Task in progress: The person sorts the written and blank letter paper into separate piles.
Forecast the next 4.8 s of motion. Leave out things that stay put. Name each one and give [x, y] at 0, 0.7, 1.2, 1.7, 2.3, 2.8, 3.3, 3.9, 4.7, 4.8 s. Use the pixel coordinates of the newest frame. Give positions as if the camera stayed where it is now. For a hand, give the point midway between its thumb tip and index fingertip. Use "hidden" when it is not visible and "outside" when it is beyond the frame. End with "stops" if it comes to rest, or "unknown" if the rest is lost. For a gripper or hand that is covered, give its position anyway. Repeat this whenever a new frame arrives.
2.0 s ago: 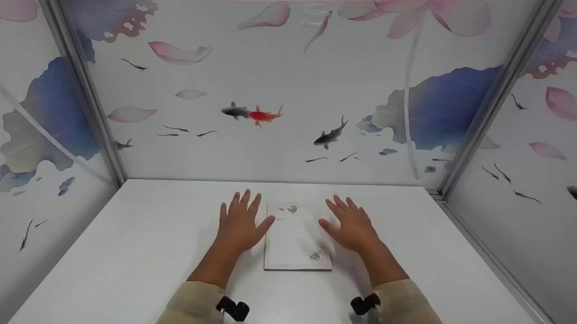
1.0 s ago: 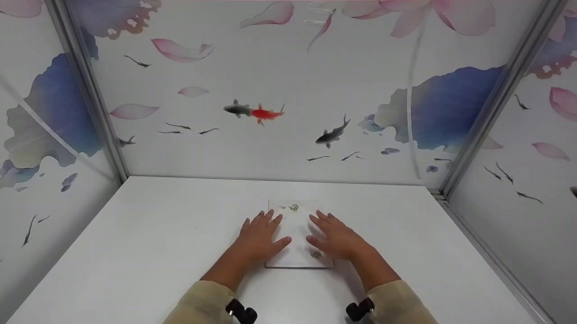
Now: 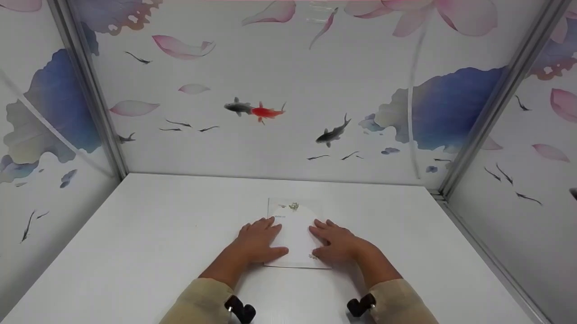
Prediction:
written floral letter paper: [298, 231] [297, 230] [296, 229] [297, 229] [296, 223] [284, 222] [246, 224] [229, 226] stops
left hand: [288, 237] [285, 233] [283, 233] [282, 230] [270, 221] [259, 217] [222, 220] [202, 225] [203, 219] [205, 214]
right hand: [314, 239] [317, 236] [319, 241] [321, 237] [327, 224] [317, 222] [281, 223] [264, 224] [266, 222] [268, 219]

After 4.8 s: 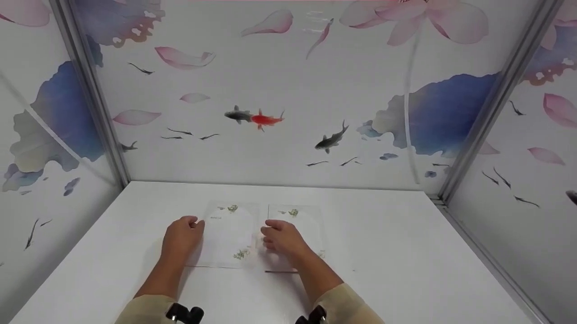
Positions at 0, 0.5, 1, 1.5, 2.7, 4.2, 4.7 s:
left hand: [206, 221] [242, 211] [274, 208] [289, 220] [291, 244] [278, 227] [280, 227]
right hand: [268, 225] [300, 216] [330, 215] [325, 221] [315, 246] [331, 233] [334, 228]

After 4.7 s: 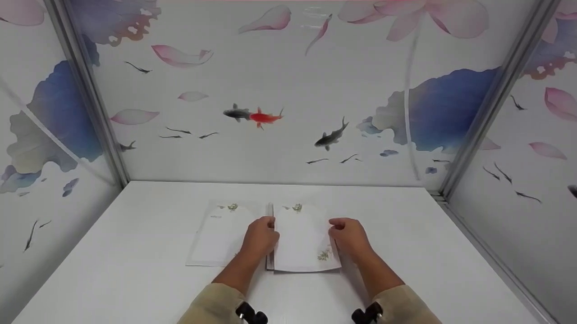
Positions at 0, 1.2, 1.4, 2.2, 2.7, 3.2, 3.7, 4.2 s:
blank floral letter paper: [304, 235] [377, 238] stops
left hand: [281, 225] [349, 235] [349, 236] [352, 238] [332, 223] [288, 212] [276, 214] [282, 227]
right hand: [334, 225] [406, 233] [408, 236] [410, 233] [382, 221] [344, 214] [331, 213] [324, 226]

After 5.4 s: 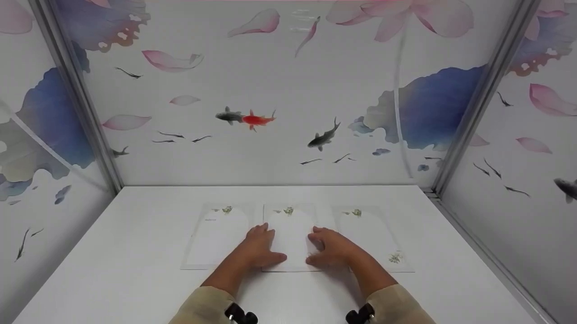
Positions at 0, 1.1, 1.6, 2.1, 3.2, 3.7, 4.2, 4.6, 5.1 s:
blank floral letter paper: [293, 236] [293, 237] [294, 238] [293, 238] [307, 228] [337, 229] [360, 238] [368, 241] [370, 243]
left hand: [284, 243] [277, 236] [277, 236] [272, 225] [284, 220] [311, 223] [334, 231] [345, 235] [349, 239]
right hand: [311, 247] [320, 239] [319, 240] [323, 229] [340, 219] [366, 220] [388, 225] [397, 229] [401, 231]

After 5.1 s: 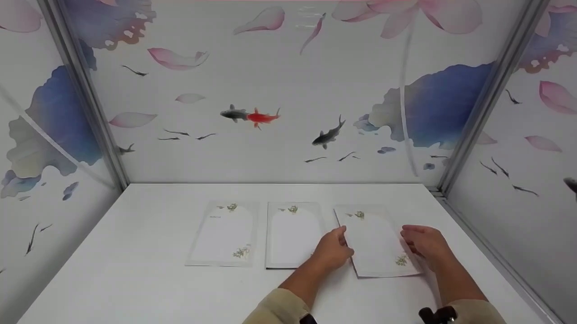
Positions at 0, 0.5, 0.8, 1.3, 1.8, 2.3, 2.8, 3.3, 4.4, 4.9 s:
left hand: [353, 238] [351, 232] [340, 226] [298, 213] [269, 211] [275, 220] [279, 223] [289, 236] [285, 238] [283, 231]
right hand: [406, 230] [402, 226] [390, 221] [356, 213] [334, 209] [326, 217] [322, 226] [314, 239] [317, 241] [320, 237]

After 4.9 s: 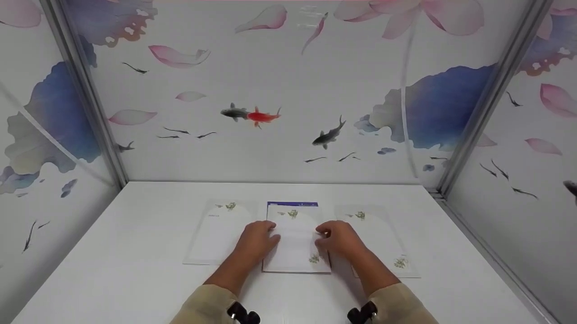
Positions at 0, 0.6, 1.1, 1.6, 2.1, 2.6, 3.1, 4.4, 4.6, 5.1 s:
blank floral letter paper: [297, 238] [298, 237] [300, 233] [314, 231] [339, 231] [368, 236] [373, 241] stops
left hand: [282, 231] [275, 224] [276, 223] [289, 220] [310, 222] [341, 229] [350, 237] [337, 225] [329, 221] [304, 214]
right hand: [320, 237] [329, 226] [331, 222] [344, 218] [366, 220] [395, 226] [401, 229] [382, 221] [373, 218] [349, 213]

